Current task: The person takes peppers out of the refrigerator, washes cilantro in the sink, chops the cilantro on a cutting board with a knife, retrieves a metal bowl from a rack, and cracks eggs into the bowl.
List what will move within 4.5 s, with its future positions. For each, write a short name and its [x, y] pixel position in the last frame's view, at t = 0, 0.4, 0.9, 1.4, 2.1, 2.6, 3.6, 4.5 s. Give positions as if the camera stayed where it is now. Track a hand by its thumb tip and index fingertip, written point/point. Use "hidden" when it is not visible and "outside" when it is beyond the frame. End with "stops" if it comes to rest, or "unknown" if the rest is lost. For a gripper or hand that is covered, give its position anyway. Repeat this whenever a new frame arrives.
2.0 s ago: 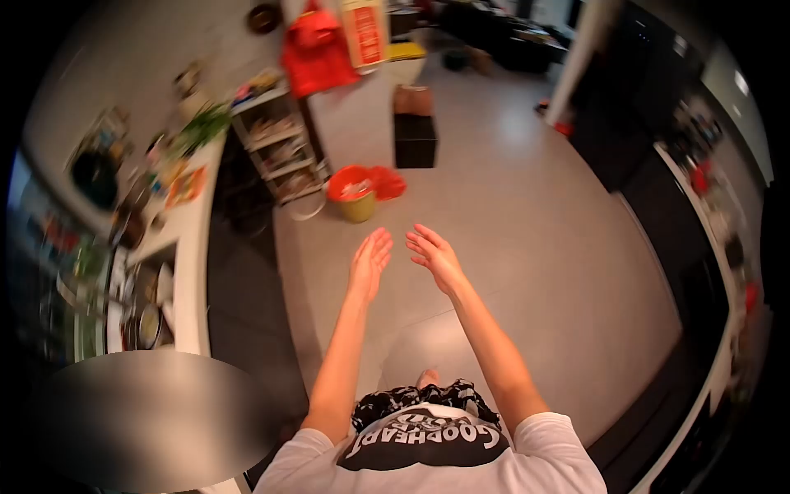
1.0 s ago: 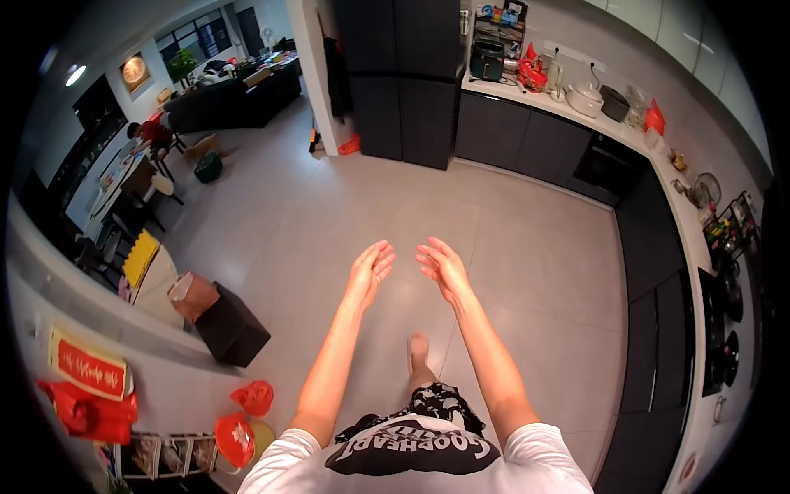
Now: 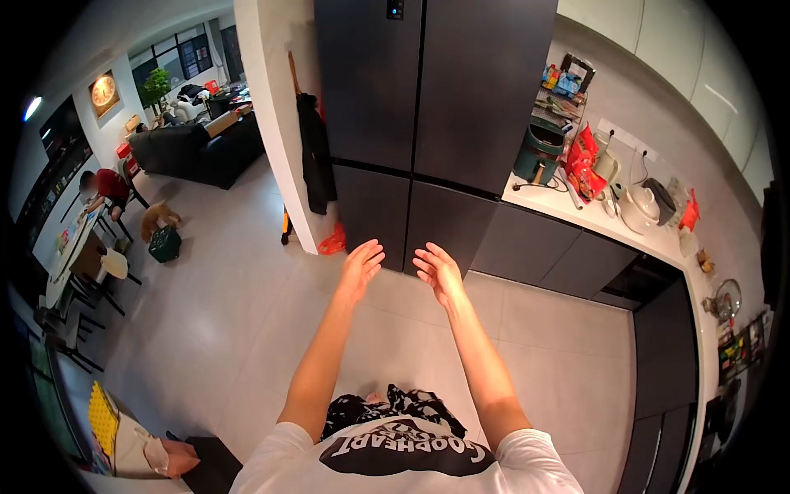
dark refrigerator door with display panel: [370, 80] [370, 80] [365, 81] [367, 78] [289, 74] [266, 78] [275, 77] [275, 77]
plain dark refrigerator door: [479, 93] [479, 93] [496, 87] [501, 85] [571, 126] [597, 160] [528, 115] [528, 115]
white crisper drawer with gray front: hidden hidden hidden hidden [392, 135] [392, 135] [390, 138] [376, 156]
left hand: [366, 244]/[376, 241] [379, 183]/[385, 186] [399, 181]/[397, 177] [399, 187]/[397, 182] [300, 214]/[305, 213] [258, 192]/[263, 192] [374, 135]/[376, 136] [353, 167]/[354, 166]
right hand: [429, 253]/[428, 245] [429, 185]/[427, 184] [423, 186]/[426, 181] [423, 194]/[428, 187] [486, 247]/[481, 250] [527, 279]/[522, 274] [401, 146]/[406, 145] [414, 177]/[410, 179]

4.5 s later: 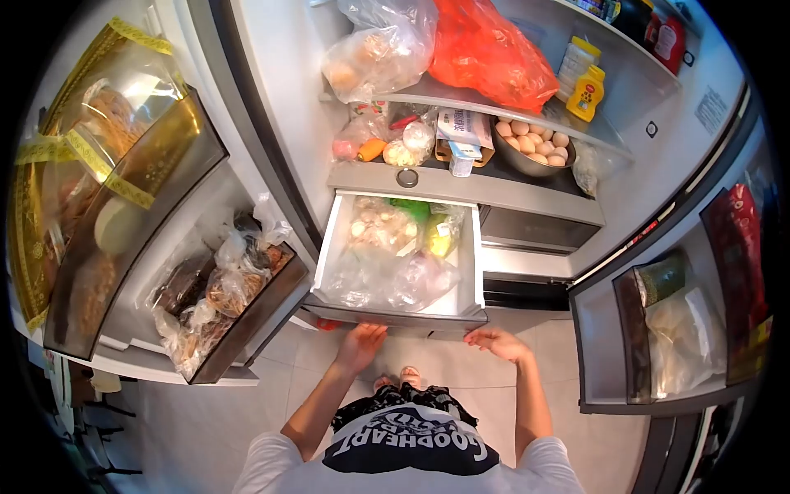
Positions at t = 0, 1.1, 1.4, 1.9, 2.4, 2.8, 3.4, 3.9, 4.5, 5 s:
clear plastic pepper bag: [370, 278] [385, 282] [396, 285] [382, 265] [385, 286] [391, 290] [387, 270] [404, 262] stops
left hand: [366, 330]/[367, 327] [383, 307]/[370, 309] [383, 308]/[371, 307] [362, 236]/[363, 224] [374, 289]/[370, 275] [377, 283]/[390, 256] [360, 313]/[351, 303] [381, 285]/[375, 255] [370, 264]/[379, 252] [385, 264]/[376, 232]
right hand: [477, 342]/[468, 340] [410, 295]/[397, 277] [422, 301]/[414, 297] [389, 281]/[373, 268] [408, 304]/[402, 301] [391, 282]/[380, 271] [397, 234]/[395, 236] [404, 221]/[417, 202] [410, 279]/[409, 275] [398, 261]/[401, 256]

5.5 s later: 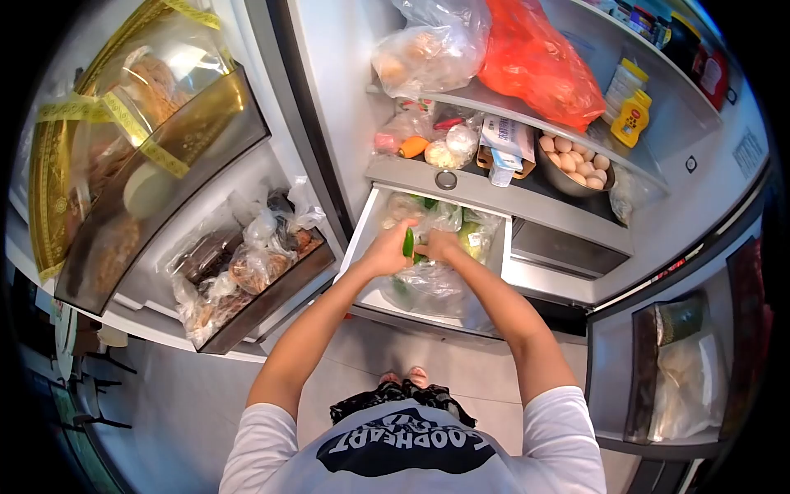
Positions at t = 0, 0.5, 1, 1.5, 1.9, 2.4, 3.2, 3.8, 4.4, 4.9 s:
dark refrigerator door with display panel: [167, 185] [167, 185] [167, 185] [167, 185] [167, 185] [167, 185] [167, 185] [187, 169] [205, 163] [365, 187]
plain dark refrigerator door: [697, 327] [697, 327] [697, 327] [697, 327] [697, 327] [697, 327] [697, 327] [717, 345] [706, 366] [666, 261]
white crisper drawer with gray front: [427, 274] [427, 274] [427, 274] [427, 274] [427, 274] [426, 259] [440, 217] [440, 217] [440, 217] hidden
long green pepper: [409, 243] [399, 241] [407, 245] [415, 210] [464, 239] [559, 272] [535, 454] [617, 455] [565, 450] [538, 345]
shorter green pepper: hidden [413, 258] [402, 265] [389, 223] [446, 247] [571, 286] [546, 448] [630, 454] [581, 446] [556, 352]
left hand: [410, 262]/[413, 221] [401, 258]/[403, 253] [418, 254]/[417, 250] [378, 185]/[382, 177] [453, 220]/[453, 204] [422, 309]/[430, 250] [438, 239]/[429, 205] [199, 337]/[209, 327] [200, 330]/[222, 331] [335, 381]/[365, 377]
right hand: [413, 253]/[433, 245] [419, 265]/[423, 252] [425, 256]/[418, 251] [466, 261]/[446, 249] [462, 282]/[474, 236] [549, 295]/[556, 286] [545, 443]/[538, 445] [632, 449]/[633, 440] [579, 445]/[574, 438] [544, 341]/[544, 334]

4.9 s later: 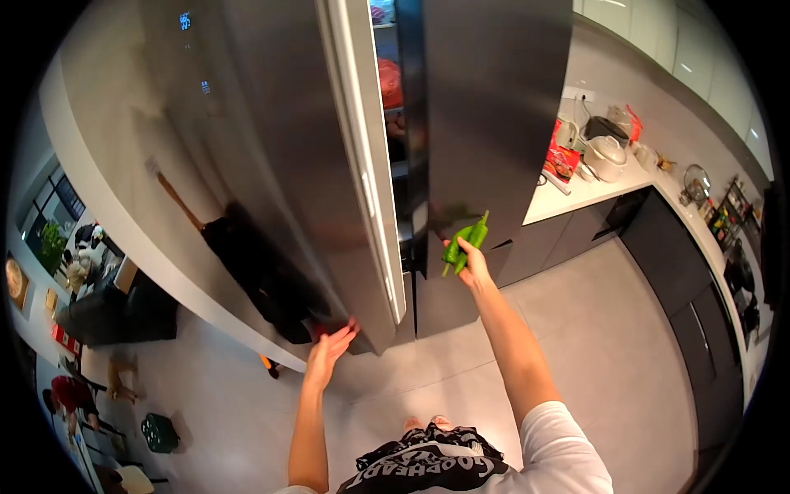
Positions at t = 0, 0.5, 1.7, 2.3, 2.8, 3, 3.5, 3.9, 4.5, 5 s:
dark refrigerator door with display panel: [284, 173] [296, 127] hidden hidden hidden hidden hidden hidden hidden hidden
plain dark refrigerator door: [494, 130] [476, 125] hidden hidden hidden hidden hidden hidden hidden hidden
long green pepper: [458, 245] [463, 241] [705, 424] hidden hidden hidden hidden hidden hidden hidden
shorter green pepper: [474, 241] [480, 236] [702, 438] hidden hidden hidden hidden hidden hidden hidden
left hand: [323, 334]/[347, 329] [389, 244]/[381, 237] [705, 421]/[705, 425] unknown
right hand: [459, 238]/[457, 236] [466, 234]/[461, 231] [703, 434]/[704, 427] unknown

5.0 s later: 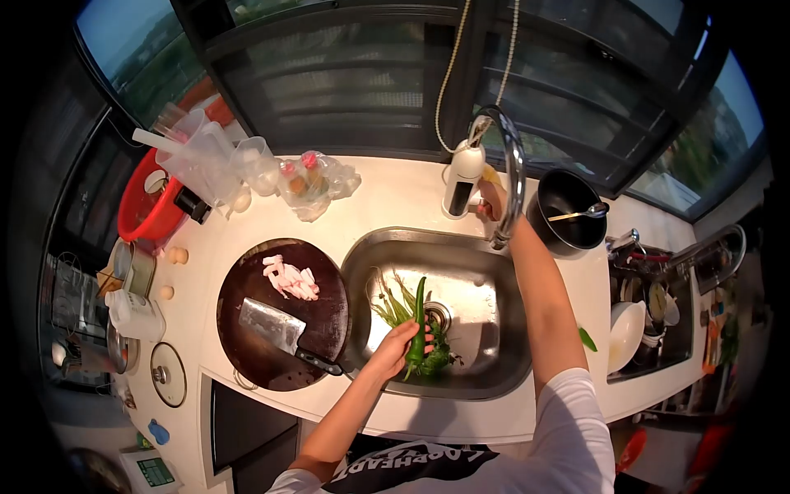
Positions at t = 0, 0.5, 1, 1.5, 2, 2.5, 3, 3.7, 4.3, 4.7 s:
long green pepper: [418, 324] [455, 288] [472, 255] [462, 291] [462, 302] [455, 268] [444, 300] [410, 294] [403, 264] [375, 186]
shorter green pepper: [585, 338] [585, 338] [585, 338] [585, 338] [585, 338] [585, 338] [585, 338] [565, 321] [462, 286] [466, 283]
left hand: [414, 324]/[425, 320] [449, 286]/[464, 287] [484, 266]/[486, 265] [443, 253]/[457, 264] [453, 264]/[475, 265] [440, 264]/[459, 263] [447, 298]/[446, 304] [409, 251]/[411, 249] [408, 280]/[393, 269] [380, 198]/[365, 188]
right hand: [479, 173]/[476, 188] [481, 193]/[477, 184] [480, 282]/[485, 274] [469, 320]/[477, 297] [455, 263]/[462, 248] [453, 291]/[471, 267] [462, 319]/[456, 308] [563, 329]/[568, 313] [450, 279]/[450, 269] [471, 258]/[461, 276]

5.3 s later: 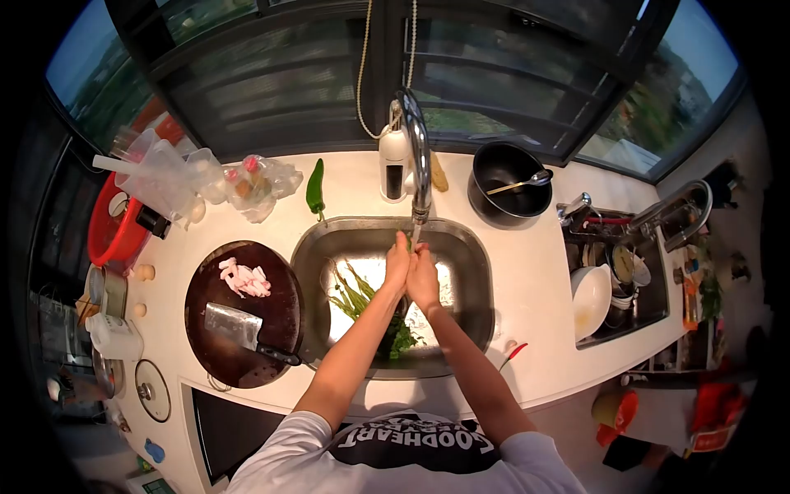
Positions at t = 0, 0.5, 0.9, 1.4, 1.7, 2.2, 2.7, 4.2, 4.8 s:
shorter green pepper: [411, 249] [407, 263] [413, 253] [405, 277] [356, 232] [334, 185] stops
bunch of cilantro: [385, 327] [385, 327] [385, 327] [385, 327] [385, 327] [374, 325] [381, 315] [428, 304] [437, 310]
left hand: [400, 233]/[416, 240] [403, 235]/[406, 236] [414, 263]/[411, 266] [403, 293]/[396, 287] [364, 245]/[351, 241] [342, 221]/[331, 212] [343, 284]/[341, 280] [384, 272]/[381, 260] [412, 278]/[408, 275]
right hand: [410, 256]/[412, 250] [405, 270]/[410, 281] [418, 244]/[425, 244] [418, 238]/[414, 236] [400, 275]/[405, 271] [360, 291]/[366, 282] [363, 297]/[364, 292] [410, 270]/[411, 278] [417, 275]/[418, 279]

